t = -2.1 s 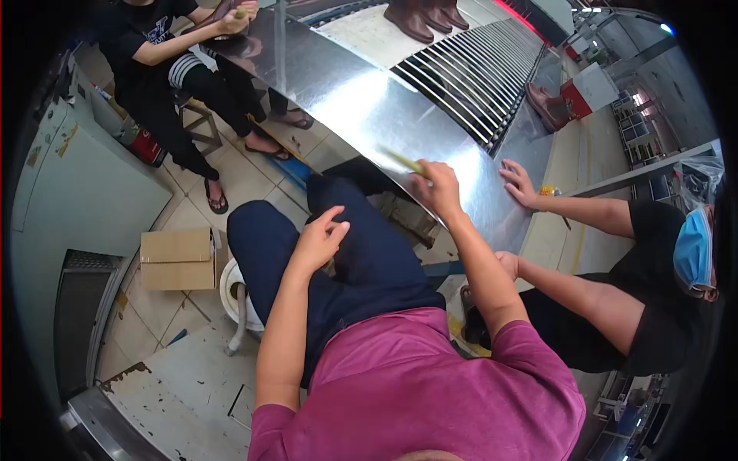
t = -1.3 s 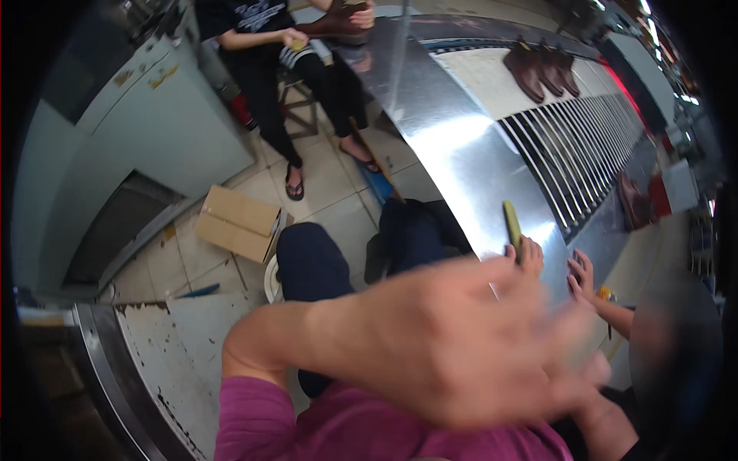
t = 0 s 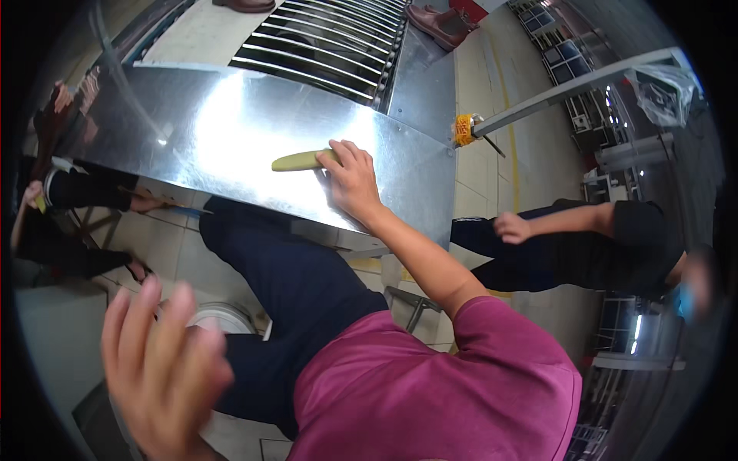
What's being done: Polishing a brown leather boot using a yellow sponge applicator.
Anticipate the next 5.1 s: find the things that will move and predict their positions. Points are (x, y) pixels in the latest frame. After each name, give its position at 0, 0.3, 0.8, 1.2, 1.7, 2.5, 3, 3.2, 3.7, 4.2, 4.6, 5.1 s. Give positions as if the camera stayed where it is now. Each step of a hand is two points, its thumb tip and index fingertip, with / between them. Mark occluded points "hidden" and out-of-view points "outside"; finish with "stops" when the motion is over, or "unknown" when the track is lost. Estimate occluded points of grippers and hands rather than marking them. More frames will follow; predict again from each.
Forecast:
yellow sponge applicator: (307, 160) (319, 155) (338, 164) (340, 157) (343, 156) (352, 163) (329, 142) (349, 135) (357, 131) (325, 156) (330, 159) (315, 171)
left hand: (220, 364)/(206, 318) (171, 295)/(164, 286) (177, 266)/(171, 255) (175, 267)/(169, 256) (175, 266)/(169, 255) (190, 253)/(181, 244) (187, 243)/(180, 238) (186, 235)/(179, 231) (190, 229)/(184, 226) (178, 251)/(173, 244) (178, 252)/(172, 244) (175, 256)/(170, 248)
right hand: (334, 169)/(327, 152) (327, 175)/(331, 154) (347, 160)/(352, 141) (344, 164)/(344, 145) (330, 170)/(340, 151) (346, 173)/(342, 154) (343, 149)/(340, 138) (361, 137)/(359, 123) (366, 136)/(375, 124) (343, 170)/(347, 160) (346, 163)/(344, 145) (339, 172)/(340, 156)

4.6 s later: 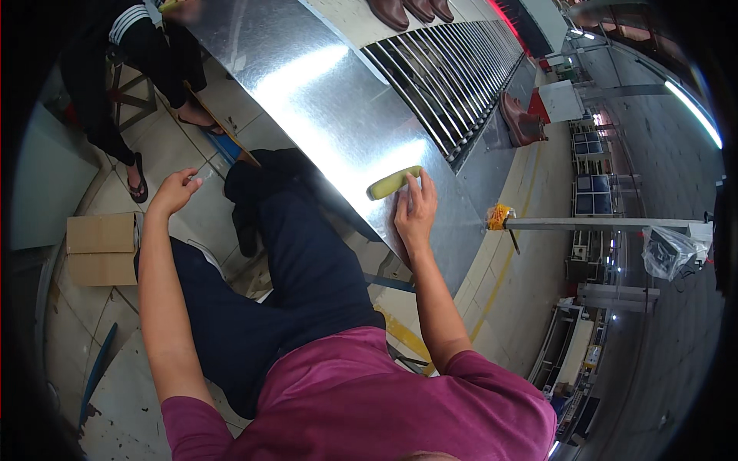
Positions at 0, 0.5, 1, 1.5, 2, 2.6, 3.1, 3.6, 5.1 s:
yellow sponge applicator: (393, 182) (379, 185) (372, 181) (385, 164) (380, 174) (378, 175) (378, 164) (379, 169) (392, 172)
left hand: (200, 181)/(195, 171) (193, 183)/(189, 173) (190, 184)/(186, 176) stops
right hand: (403, 192)/(411, 177) (396, 197)/(406, 185) (378, 196)/(375, 175) (394, 180)/(398, 167) (395, 185)/(389, 171) (399, 176)/(389, 158) (391, 177)/(394, 165) (387, 183)/(392, 165) (401, 183)/(400, 163)

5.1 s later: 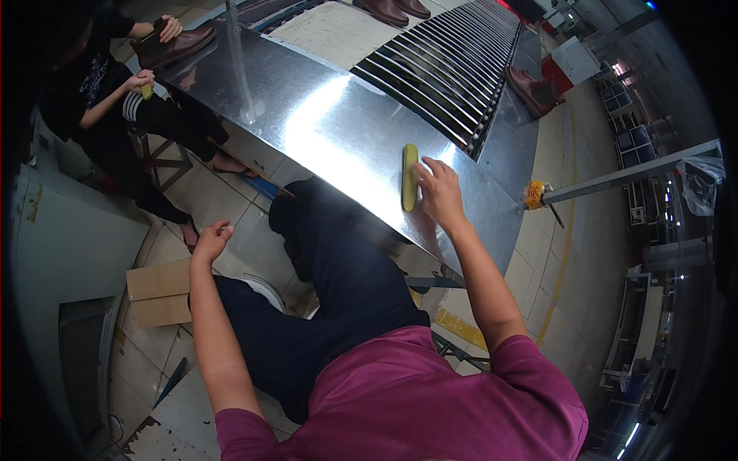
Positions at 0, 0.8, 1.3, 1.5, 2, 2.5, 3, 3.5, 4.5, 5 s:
yellow sponge applicator: (409, 176) (398, 184) (402, 189) (405, 190) (394, 169) (396, 163) (402, 162) (401, 163) (404, 167) (387, 173)
left hand: (232, 228)/(227, 223) (233, 228)/(228, 221) (233, 229)/(228, 222) (234, 227)/(229, 220) (239, 224)/(233, 217) (243, 202)/(242, 207) outside/(388, 446) outside/(402, 458) outside/(408, 456) outside
right hand: (421, 184)/(414, 165) (420, 188)/(414, 170) (417, 188)/(413, 170) (421, 194)/(403, 174) (405, 185)/(410, 168) (413, 179)/(422, 164) (412, 175)/(420, 162) (412, 175)/(419, 161) (412, 183)/(419, 171) (398, 191)/(408, 175)

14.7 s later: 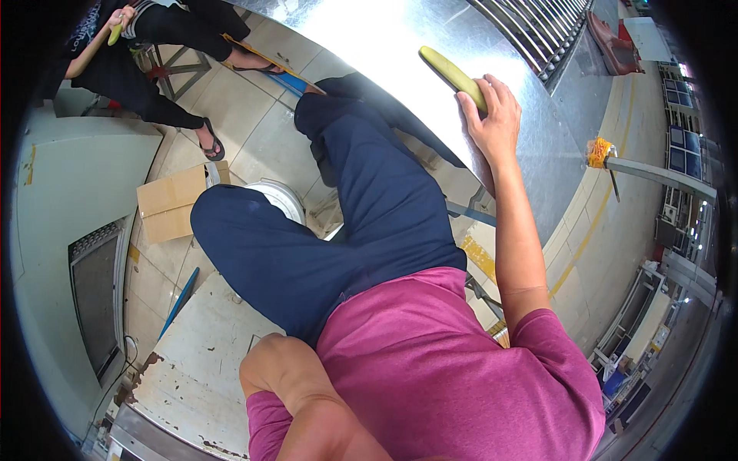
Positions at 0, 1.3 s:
left hand: outside (324, 319)/(285, 276)

